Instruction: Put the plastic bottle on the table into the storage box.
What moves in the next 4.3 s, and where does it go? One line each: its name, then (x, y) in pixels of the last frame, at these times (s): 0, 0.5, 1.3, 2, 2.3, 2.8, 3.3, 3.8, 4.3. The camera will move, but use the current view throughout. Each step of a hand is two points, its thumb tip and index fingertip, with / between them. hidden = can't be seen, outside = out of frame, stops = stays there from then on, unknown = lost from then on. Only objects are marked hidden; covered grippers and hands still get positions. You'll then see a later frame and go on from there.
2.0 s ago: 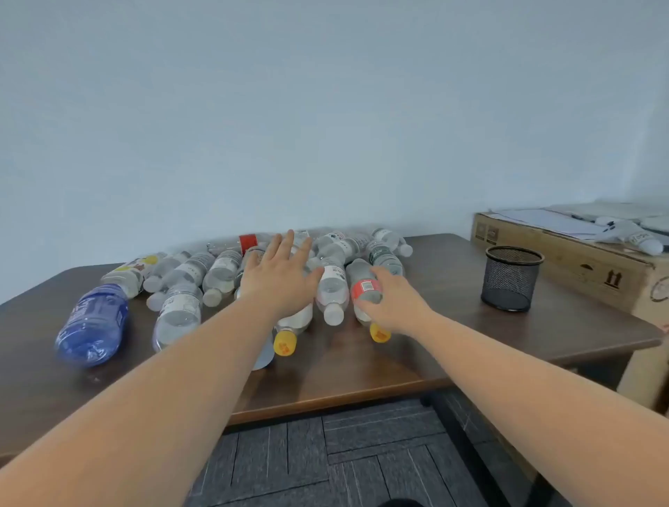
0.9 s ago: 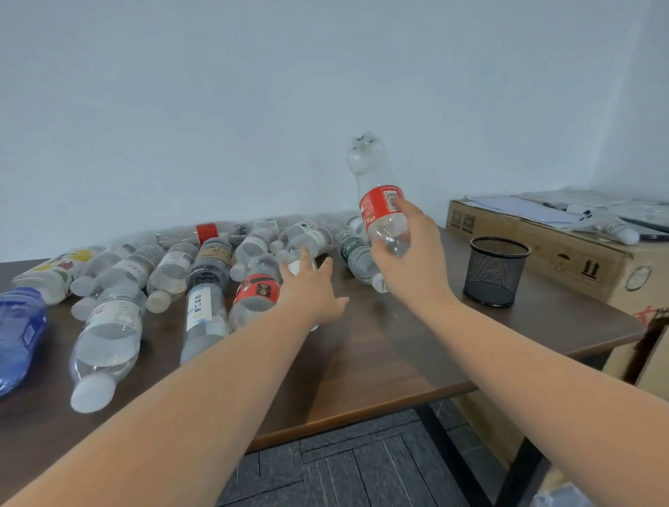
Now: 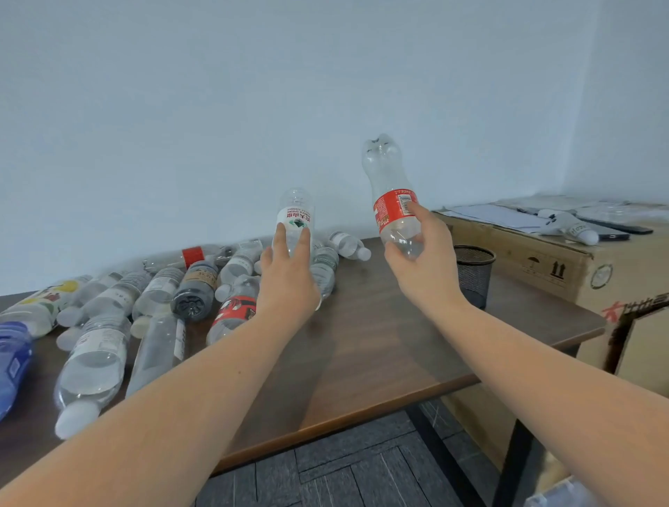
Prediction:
clear bottle with red label and yellow cap: (395, 208) (623, 225) outside outside outside stops
clear water bottle with white label, red text and green logo: (296, 222) (499, 193) outside (622, 463) (632, 480) outside stops
left hand: (302, 274)/(301, 224) (495, 252)/(503, 196) outside (656, 503)/(657, 470) outside outside outside (431, 289)/(424, 238) (284, 279)/(265, 240)
right hand: (388, 242)/(406, 202) (627, 270)/(661, 217) outside outside outside outside outside (502, 294)/(505, 245) (328, 272)/(344, 237)

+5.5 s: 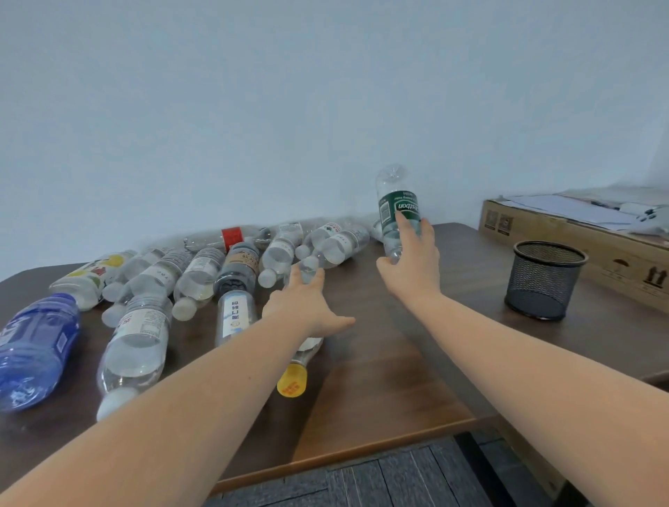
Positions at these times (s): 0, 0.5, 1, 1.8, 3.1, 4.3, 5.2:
clear bottle with green label: (398, 209) (470, 184) outside outside outside stops
bottle with red-and-black label and yellow cap: (304, 335) (372, 246) (649, 243) outside outside hidden hidden
left hand: (350, 317)/(320, 266) (382, 269)/(371, 215) (638, 270)/(631, 189) outside outside outside (264, 294)/(232, 242)
right hand: (389, 255)/(401, 211) (453, 240)/(476, 190) outside outside outside outside (269, 306)/(280, 259)

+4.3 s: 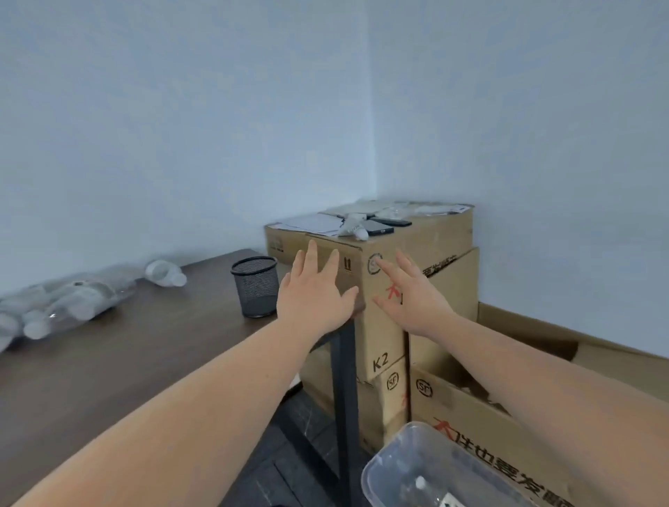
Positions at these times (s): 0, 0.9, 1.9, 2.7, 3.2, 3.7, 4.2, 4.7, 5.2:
cylindrical bottle with white-and-blue label and wide grey cap: outside outside outside outside (227, 274) (464, 327) (483, 417) outside outside
wide clear bottle with white label and white cap: outside outside outside outside (169, 258) (394, 294) (417, 390) (403, 445) (447, 501)
left hand: (356, 281)/(334, 242) outside outside outside (168, 304)/(167, 250) (407, 334)/(406, 289) (434, 415)/(434, 378) (425, 453)/(420, 419) (442, 446)/(428, 417)
right hand: (373, 292)/(376, 252) outside outside outside (233, 292)/(252, 235) (452, 343)/(466, 298) (480, 439)/(486, 399) (492, 483)/(483, 444) (484, 465)/(479, 424)

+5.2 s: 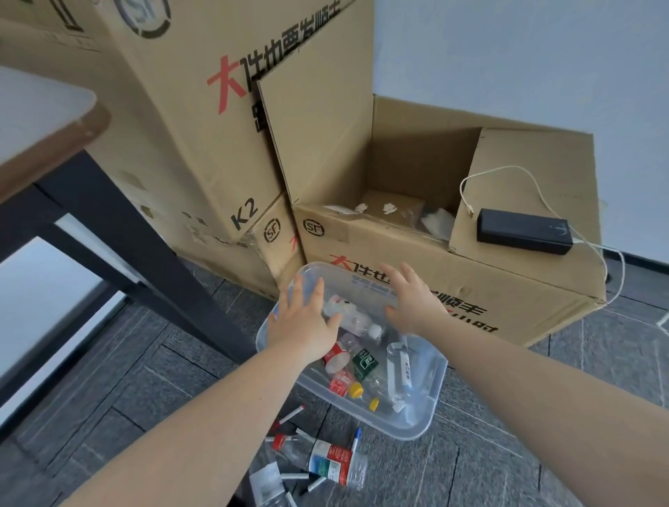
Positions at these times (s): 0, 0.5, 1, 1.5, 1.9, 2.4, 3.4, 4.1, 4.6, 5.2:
clear water bottle with white-and-grey label: outside outside outside outside outside outside hidden hidden hidden (402, 111)
left hand: (339, 308)/(320, 275) (289, 247)/(273, 189) unknown
right hand: (388, 305)/(381, 261) (376, 238)/(366, 175) outside unknown

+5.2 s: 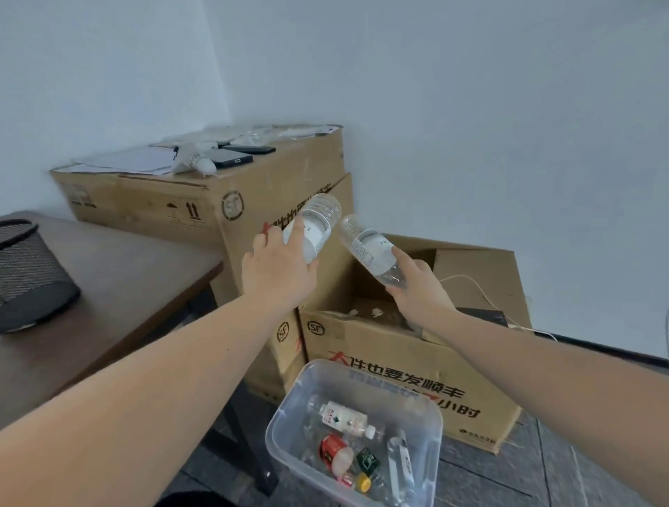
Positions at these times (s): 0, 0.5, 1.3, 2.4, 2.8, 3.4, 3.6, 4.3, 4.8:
clear water bottle with white-and-grey label: (372, 251) (375, 342) (381, 418) stops
clear water bottle with white-and-grey label: (313, 227) (335, 301) (326, 361) hidden hidden hidden hidden hidden hidden
left hand: (315, 253)/(296, 210) (336, 321)/(323, 288) (332, 377)/(314, 337) (262, 218)/(248, 167) outside outside unknown
right hand: (391, 282)/(394, 244) (395, 363)/(393, 328) (374, 374)/(375, 344) (288, 234)/(290, 183) (15, 201)/(26, 122) outside outside outside outside

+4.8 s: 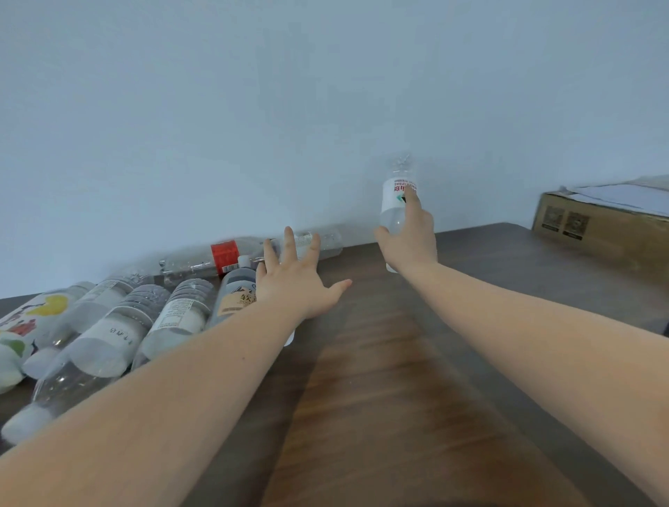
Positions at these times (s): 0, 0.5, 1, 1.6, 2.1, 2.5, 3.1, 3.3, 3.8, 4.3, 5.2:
clear water bottle with white label, red text and green logo: (398, 195) (449, 163) (607, 96) hidden hidden hidden outside outside hidden hidden hidden
clear water bottle with white label and white cap: (290, 287) (302, 256) (366, 190) outside outside outside outside outside outside outside hidden
left hand: (348, 278)/(315, 228) (320, 296)/(316, 259) (386, 231)/(382, 175) outside outside outside outside outside outside outside outside
right hand: (384, 226)/(408, 186) (425, 206)/(450, 159) (542, 161)/(591, 93) outside unknown

